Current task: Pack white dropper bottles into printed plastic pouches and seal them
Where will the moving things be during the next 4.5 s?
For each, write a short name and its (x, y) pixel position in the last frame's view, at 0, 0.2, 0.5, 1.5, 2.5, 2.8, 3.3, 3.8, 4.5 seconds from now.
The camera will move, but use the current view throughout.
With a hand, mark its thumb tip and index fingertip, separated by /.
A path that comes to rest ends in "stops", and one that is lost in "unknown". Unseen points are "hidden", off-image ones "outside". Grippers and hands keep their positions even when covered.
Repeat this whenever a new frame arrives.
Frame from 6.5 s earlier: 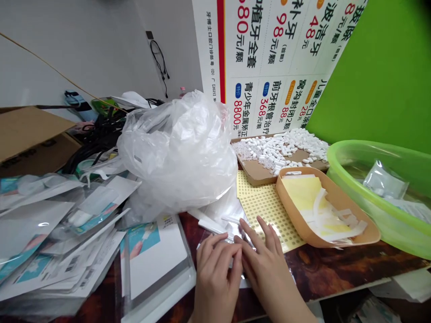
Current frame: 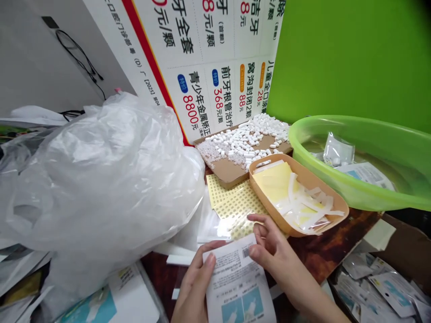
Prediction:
clear plastic pouch with printed card: (237, 283) (241, 286) (243, 293) (264, 312) outside outside (296, 319) outside outside
right hand: (247, 239)/(247, 223) (240, 247)/(235, 246) (247, 254)/(243, 248) (264, 261)/(260, 256) (287, 271)/(280, 260) (296, 269)/(286, 259) (304, 268)/(301, 267) (321, 279)/(335, 302) (316, 277)/(335, 306)

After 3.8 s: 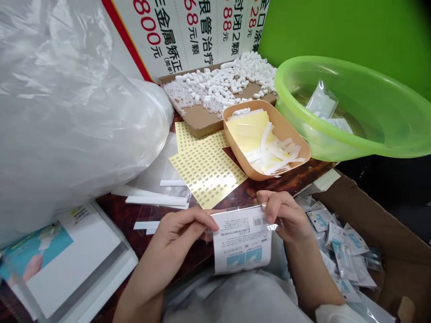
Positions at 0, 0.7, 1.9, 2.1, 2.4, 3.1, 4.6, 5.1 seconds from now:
clear plastic pouch with printed card: (242, 240) (243, 241) (226, 220) (224, 218) (218, 207) (241, 241) (243, 201) (244, 210)
left hand: (210, 218)/(216, 234) (208, 213)/(212, 224) (203, 209)/(188, 213) (202, 209)/(186, 215) (188, 202)/(172, 207) (234, 245)/(227, 212) (238, 223)/(228, 189) (251, 226)/(247, 187)
right hand: (266, 210)/(272, 224) (263, 209)/(272, 227) (232, 212)/(251, 172) (232, 193)/(252, 169) (250, 183)/(242, 188) (255, 215)/(258, 226) (213, 222)/(231, 227) (250, 192)/(265, 220)

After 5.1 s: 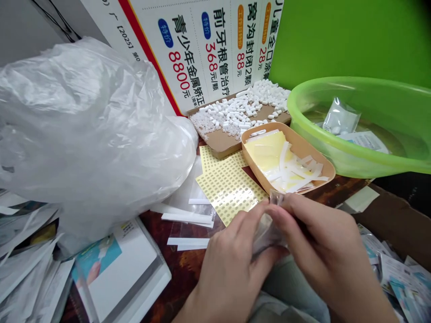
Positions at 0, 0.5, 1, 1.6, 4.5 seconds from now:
clear plastic pouch with printed card: (271, 229) (249, 229) (259, 236) (263, 232) (277, 270)
left hand: (278, 246)/(271, 206) (252, 228)/(249, 216) (258, 234)/(255, 222) (265, 231)/(255, 219) unknown
right hand: (275, 212)/(293, 240) (290, 231)/(288, 217) (280, 195)/(277, 204) (283, 211)/(281, 211) (292, 252)/(272, 230)

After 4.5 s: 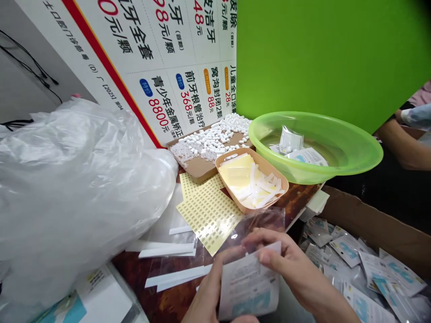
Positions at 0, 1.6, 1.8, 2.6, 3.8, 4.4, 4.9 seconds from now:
clear plastic pouch with printed card: (249, 280) (225, 286) (233, 296) outside outside (219, 316) (214, 307)
right hand: (258, 258)/(245, 244) (225, 261)/(220, 253) (237, 264)/(233, 258) (246, 277)/(250, 282) (248, 281)/(265, 290) (214, 308)/(245, 228) (242, 258)/(240, 260)

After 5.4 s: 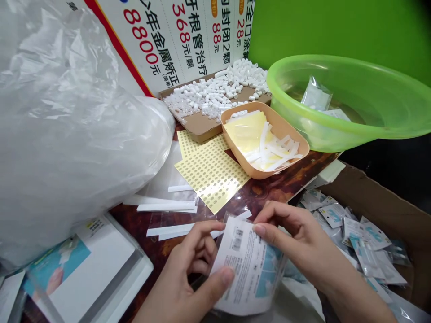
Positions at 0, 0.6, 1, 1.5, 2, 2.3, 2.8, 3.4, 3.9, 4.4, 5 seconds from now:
clear plastic pouch with printed card: (248, 266) (258, 254) (258, 253) (251, 244) (254, 248) (246, 239) (245, 241) (241, 251) (273, 215) (276, 221) (275, 216)
left hand: (229, 260)/(221, 231) (260, 218)/(253, 234) (247, 206)/(247, 225) (252, 206)/(252, 216) (258, 220)/(243, 213) (252, 219)/(248, 222) (248, 220)/(243, 227) (234, 224)/(234, 229) (226, 249)/(218, 235) (286, 244)/(262, 240) (272, 222)/(258, 227)
right hand: (252, 224)/(257, 234) (262, 219)/(264, 235) (260, 213)/(261, 224) (259, 212)/(262, 222) (264, 212)/(272, 230) (256, 215)/(258, 230) (253, 215)/(256, 231) (243, 220)/(245, 236) (296, 181)/(290, 189) (290, 187)/(285, 197) (289, 186)/(285, 198)

